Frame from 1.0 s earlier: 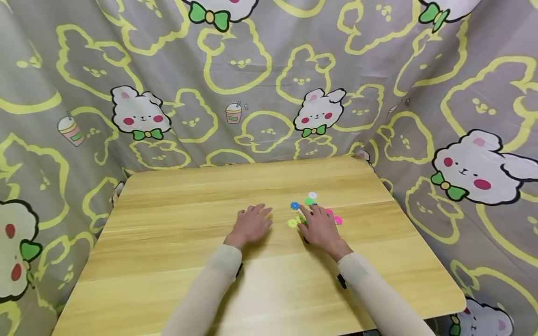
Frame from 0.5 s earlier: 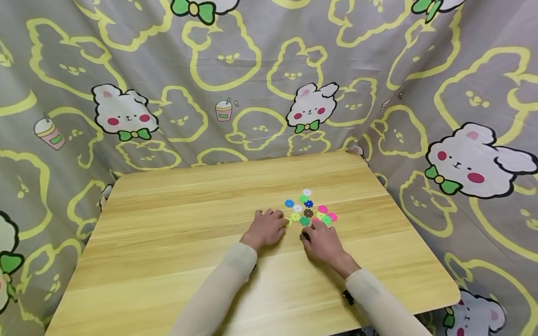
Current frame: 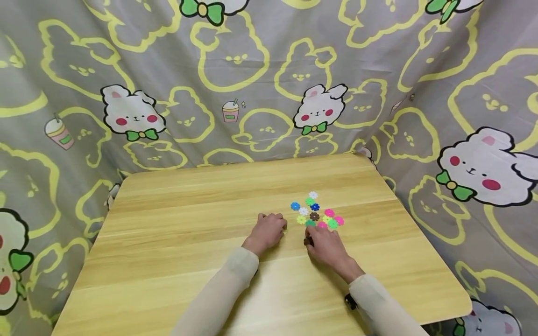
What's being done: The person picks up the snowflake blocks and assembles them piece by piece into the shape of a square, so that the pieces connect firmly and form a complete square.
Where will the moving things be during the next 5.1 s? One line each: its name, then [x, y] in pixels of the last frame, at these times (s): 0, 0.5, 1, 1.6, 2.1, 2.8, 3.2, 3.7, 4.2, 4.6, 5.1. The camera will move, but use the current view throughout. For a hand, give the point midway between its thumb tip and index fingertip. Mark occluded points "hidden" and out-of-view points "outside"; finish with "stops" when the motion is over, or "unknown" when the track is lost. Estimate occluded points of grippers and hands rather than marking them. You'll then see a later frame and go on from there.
yellow snowflake block: [284, 231] [273, 224] [253, 217] [252, 221] [252, 221] [253, 222] [251, 220] [253, 223] [259, 222] [257, 222] [249, 220]
brown snowflake block: [308, 241] [293, 230] [275, 215] [260, 220] [260, 220] [260, 221] [264, 216] [260, 220] [264, 221] [263, 220] [257, 220]
left hand: [284, 233] [273, 225] [251, 217] [250, 220] [248, 221] [250, 222] [248, 220] [251, 222] [257, 222] [256, 222] [248, 220]
right hand: [308, 244] [293, 233] [276, 217] [262, 223] [261, 224] [262, 223] [264, 220] [261, 222] [266, 224] [266, 222] [304, 219]

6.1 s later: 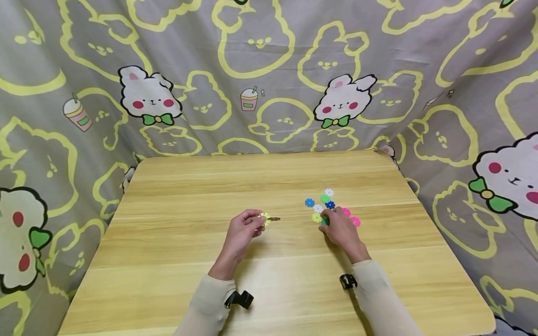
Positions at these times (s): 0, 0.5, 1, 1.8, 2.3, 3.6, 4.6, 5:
yellow snowflake block: [265, 218] [265, 219] [264, 219] [266, 219] [266, 220] [260, 220] [254, 219] [251, 216]
brown snowflake block: [274, 219] [274, 219] [273, 219] [275, 219] [275, 220] [270, 221] [262, 216] [259, 212]
teal green snowflake block: [324, 221] [324, 224] [307, 222] [286, 219] [284, 220] [279, 219] [271, 214] [268, 210]
right hand: [322, 223] [322, 228] [307, 224] [289, 217] [285, 219] [282, 218] [313, 214] [329, 238]

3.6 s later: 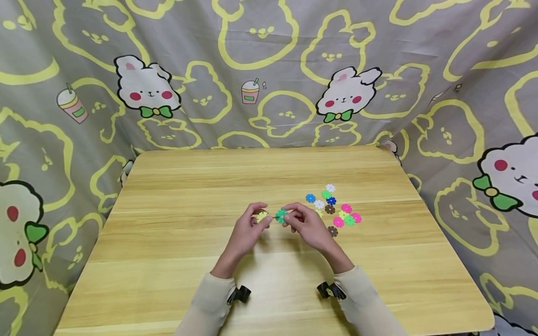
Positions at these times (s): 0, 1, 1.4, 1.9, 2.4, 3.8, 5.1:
brown snowflake block: [272, 217] [264, 212] [261, 209] [261, 210] [262, 212] [270, 215] [270, 219]
teal green snowflake block: [281, 217] [273, 211] [269, 207] [269, 208] [271, 210] [280, 214] [279, 217]
brown snowflake block: [333, 231] [333, 231] [333, 231] [333, 231] [330, 230] [292, 213] [288, 216]
left hand: [271, 212] [270, 211] [266, 207] [266, 208] [268, 210] [277, 214] [281, 220]
right hand: [283, 215] [314, 211] [331, 234] [334, 235] [331, 233] [289, 218] [287, 219]

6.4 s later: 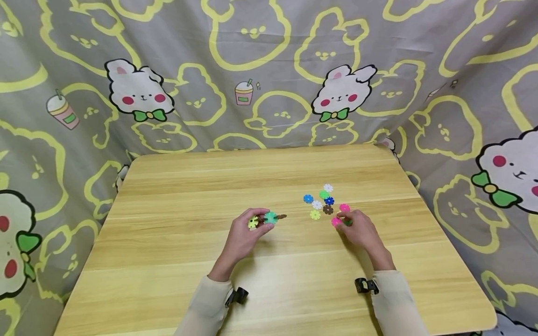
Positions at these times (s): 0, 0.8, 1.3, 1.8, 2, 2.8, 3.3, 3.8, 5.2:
pink snowflake block: [336, 222] [336, 223] [335, 223] [334, 225] [336, 228] [307, 211] [294, 215] [292, 214] [288, 205]
right hand: [338, 222] [340, 226] [338, 225] [337, 228] [339, 231] [307, 210] [294, 216] [292, 214] [292, 204]

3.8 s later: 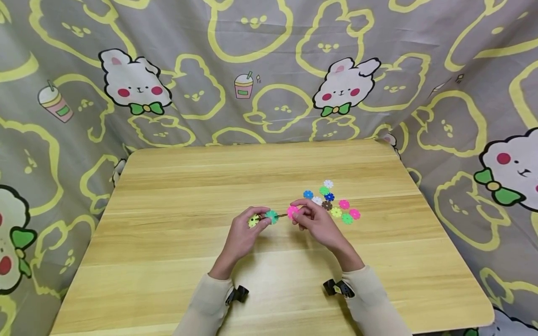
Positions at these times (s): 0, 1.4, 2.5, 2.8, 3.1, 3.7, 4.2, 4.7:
yellow snowflake block: [254, 220] [255, 220] [262, 247] [258, 246] [257, 245] [255, 245] [257, 247] [257, 250]
brown snowflake block: [262, 218] [264, 216] [264, 238] [259, 236] [258, 235] [256, 235] [258, 236] [259, 240]
teal green snowflake block: [272, 217] [274, 211] [268, 228] [263, 226] [261, 224] [259, 224] [261, 225] [262, 229]
brown snowflake block: [282, 216] [282, 208] [269, 218] [264, 216] [261, 213] [260, 214] [262, 215] [263, 217]
pink snowflake block: [293, 213] [290, 203] [272, 209] [266, 205] [263, 204] [261, 203] [263, 205] [263, 207]
light green snowflake block: [347, 218] [347, 218] [347, 218] [347, 218] [347, 218] [347, 217] [347, 216] [312, 205]
left hand: [271, 217] [269, 212] [272, 210] [264, 208] [262, 207] [260, 206] [262, 208] [263, 209]
right hand: [292, 212] [293, 201] [286, 207] [320, 201] [345, 206] [349, 218] [347, 220] [310, 209]

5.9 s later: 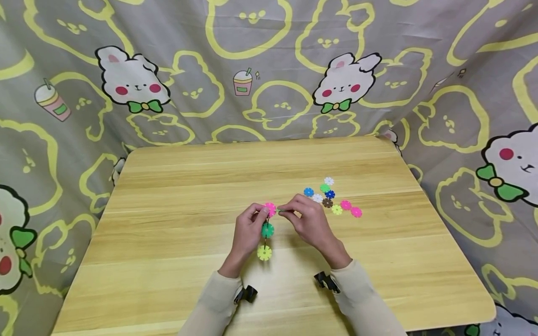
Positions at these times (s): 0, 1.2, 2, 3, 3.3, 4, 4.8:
pink snowflake block: [356, 212] [356, 212] [355, 210] [356, 214] [353, 210] [317, 201] [288, 208]
right hand: [279, 213] [313, 198] [356, 209] [361, 218] [354, 215] [320, 203] [289, 206]

